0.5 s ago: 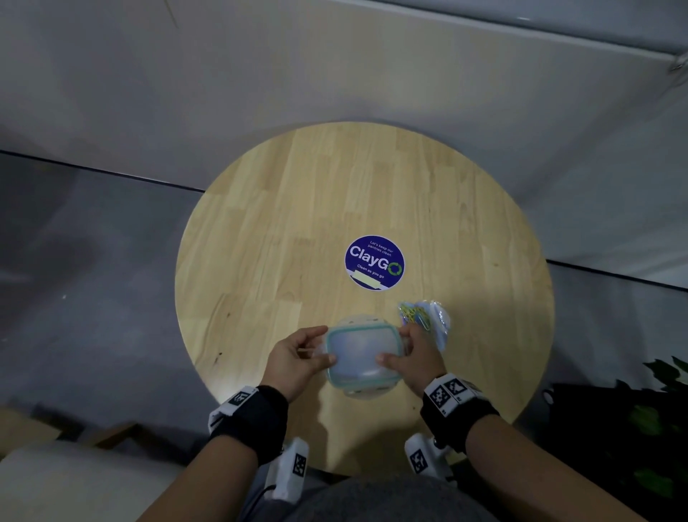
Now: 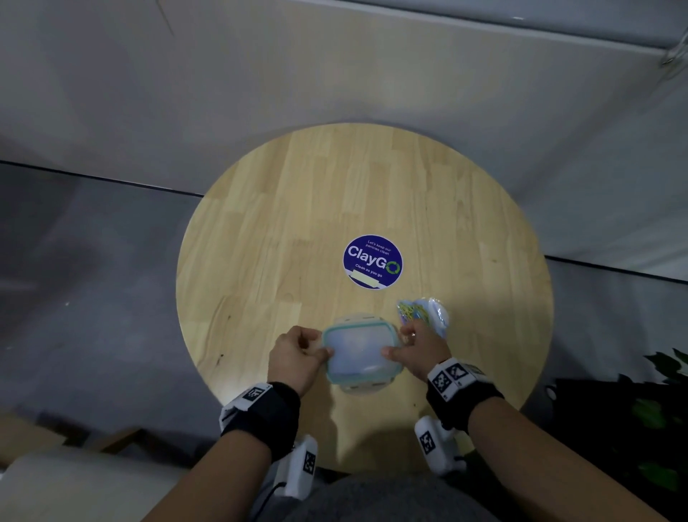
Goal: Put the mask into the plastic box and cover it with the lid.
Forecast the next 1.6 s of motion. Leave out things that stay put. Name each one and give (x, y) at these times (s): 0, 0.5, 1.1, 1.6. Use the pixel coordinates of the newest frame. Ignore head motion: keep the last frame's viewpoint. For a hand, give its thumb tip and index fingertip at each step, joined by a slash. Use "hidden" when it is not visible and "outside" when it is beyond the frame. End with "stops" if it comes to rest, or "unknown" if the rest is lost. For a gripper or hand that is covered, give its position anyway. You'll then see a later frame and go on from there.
clear plastic box with green-rimmed lid: (361, 352) (359, 352) (364, 348) (355, 310)
left hand: (329, 348)/(317, 339) (327, 351)/(323, 339) (344, 334)/(335, 338) (329, 304)/(322, 309)
right hand: (381, 350)/(399, 335) (381, 350)/(397, 349) (388, 374)/(370, 347) (403, 333)/(410, 305)

